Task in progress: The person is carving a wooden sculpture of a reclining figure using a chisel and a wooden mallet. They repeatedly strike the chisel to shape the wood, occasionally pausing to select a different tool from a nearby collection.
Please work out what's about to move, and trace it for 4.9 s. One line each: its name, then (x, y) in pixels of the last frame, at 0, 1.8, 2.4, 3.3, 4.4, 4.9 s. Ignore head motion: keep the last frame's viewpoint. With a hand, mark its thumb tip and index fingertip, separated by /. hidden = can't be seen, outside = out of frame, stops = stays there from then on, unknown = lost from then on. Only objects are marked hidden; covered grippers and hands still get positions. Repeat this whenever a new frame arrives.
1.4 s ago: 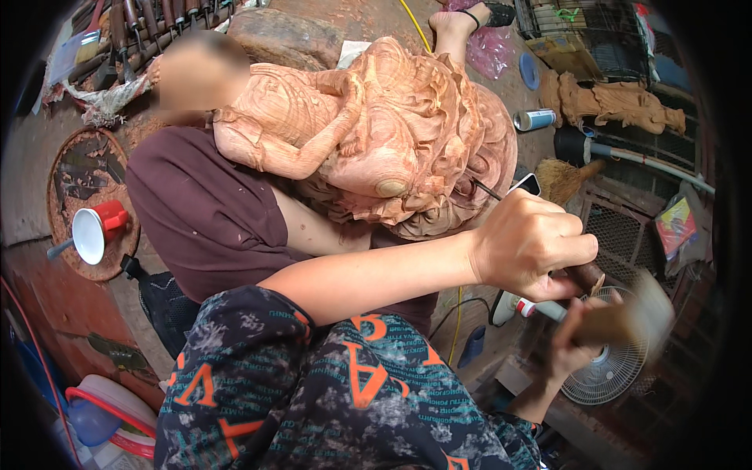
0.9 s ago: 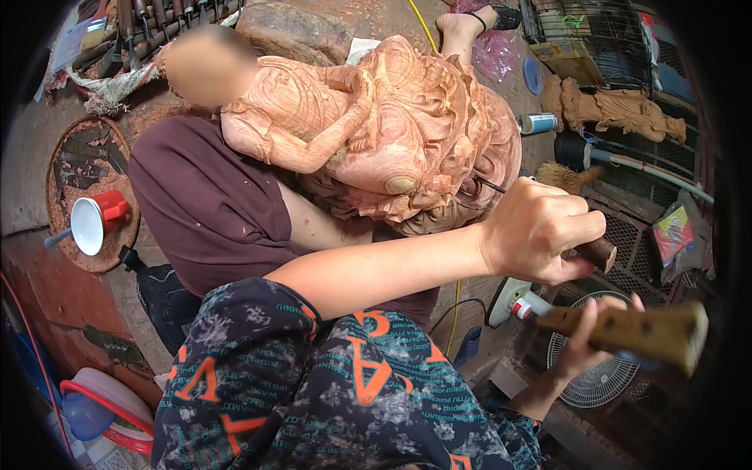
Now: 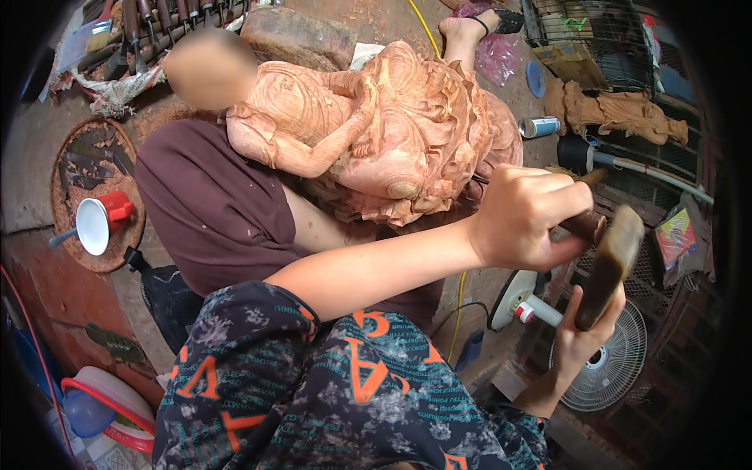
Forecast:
flat wooden mallet with holes: (607, 270) (605, 299) (578, 323) (543, 371) (483, 294) (411, 263)
narrow chisel with brown wooden handle: (545, 207) (544, 237) (520, 262) (488, 275) (499, 243) outside
left hand: (579, 239)/(575, 218) (582, 256)/(589, 239) (543, 307)/(546, 288) (516, 325)/(507, 301) (519, 251)/(499, 249) outside
right hand: (586, 296)/(617, 278) (570, 304)/(605, 287) (557, 319)/(587, 311) (541, 329)/(565, 333) (471, 302)/(502, 284) (418, 279)/(429, 256)

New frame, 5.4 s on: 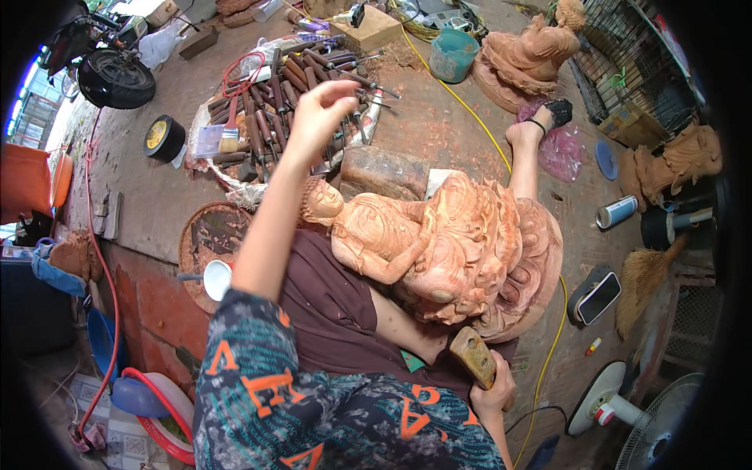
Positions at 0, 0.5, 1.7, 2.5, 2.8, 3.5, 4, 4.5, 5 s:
flat wooden mallet with holes: (475, 358) (470, 353) (475, 353) (622, 351) (636, 337) (658, 266) (668, 325) (668, 284) (664, 348)
wide gouge with dark wooden handle: hidden hidden (377, 113) (583, 293) (577, 284) (572, 259) (574, 276) (572, 279) (576, 305)
left hand: (354, 101)/(355, 85) outside (388, 145)/(380, 100) (633, 307)/(644, 278) (631, 283)/(635, 261) (623, 238)/(613, 221) (627, 269)/(623, 249) (625, 273)/(623, 253) (625, 320)/(627, 297)
right hand: (485, 373)/(493, 351) (481, 369)/(490, 346) (481, 369)/(489, 344) (592, 357)/(619, 326) (610, 342)/(638, 304) (634, 311)/(654, 280) (643, 325)/(670, 291) (637, 330)/(658, 307) (626, 362)/(649, 347)

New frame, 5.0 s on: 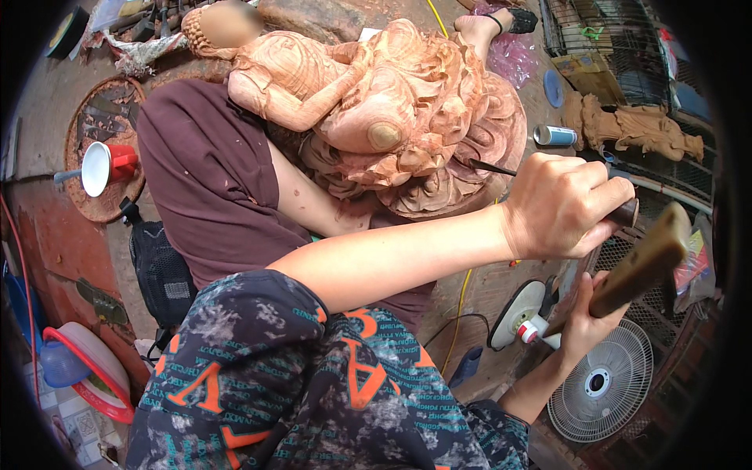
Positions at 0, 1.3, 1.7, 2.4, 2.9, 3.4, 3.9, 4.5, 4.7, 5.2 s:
flat wooden mallet with holes: (629, 273) (572, 345) (570, 334) (572, 331) (560, 347) (555, 358) (569, 343) (563, 359) (563, 349) (574, 319)
wide gouge with dark wooden handle: (555, 189) (526, 227) (520, 225) (517, 244) (513, 235) (510, 233) (508, 249) (516, 229) (515, 228) (504, 245)
left hand: (611, 221)/(620, 194) (552, 293)/(576, 274) (542, 297)/(567, 277) (556, 298)/(555, 291) (549, 293)/(547, 275) (547, 286)/(538, 271) (549, 304)/(540, 292) (554, 282)/(548, 267) (561, 280)/(547, 266) (543, 294)/(536, 285)
right hand: (587, 276)/(611, 268) (545, 304)/(562, 305) (535, 306)/(566, 306) (516, 303)/(563, 301) (534, 311)/(575, 318) (533, 305)/(566, 311) (511, 304)/(552, 306) (535, 311)/(574, 315) (533, 302)/(560, 305) (516, 296)/(540, 296)

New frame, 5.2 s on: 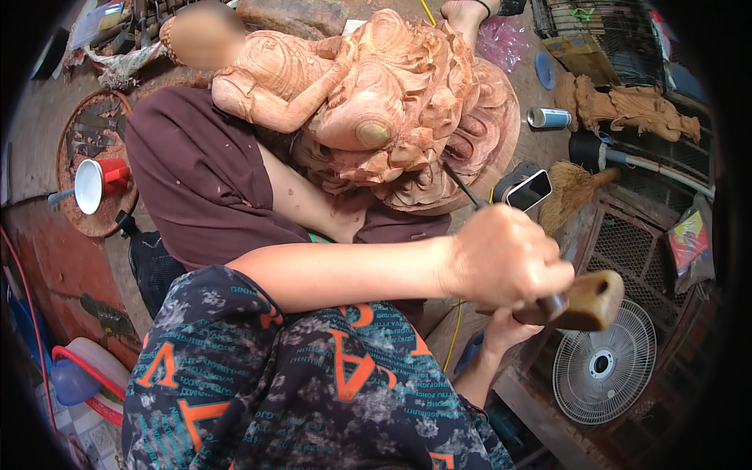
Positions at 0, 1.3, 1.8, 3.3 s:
flat wooden mallet with holes: (576, 305) (579, 303) (581, 300) (566, 340)
wide gouge with dark wooden handle: (501, 236) (520, 213) (521, 218) (508, 219)
left hand: (543, 284)/(535, 275) (561, 268)/(582, 241) (558, 276)/(581, 253) (557, 274)/(538, 255)
right hand: (516, 284)/(540, 284) (539, 279)/(579, 276) (538, 278)/(572, 272) (528, 298)/(573, 302)

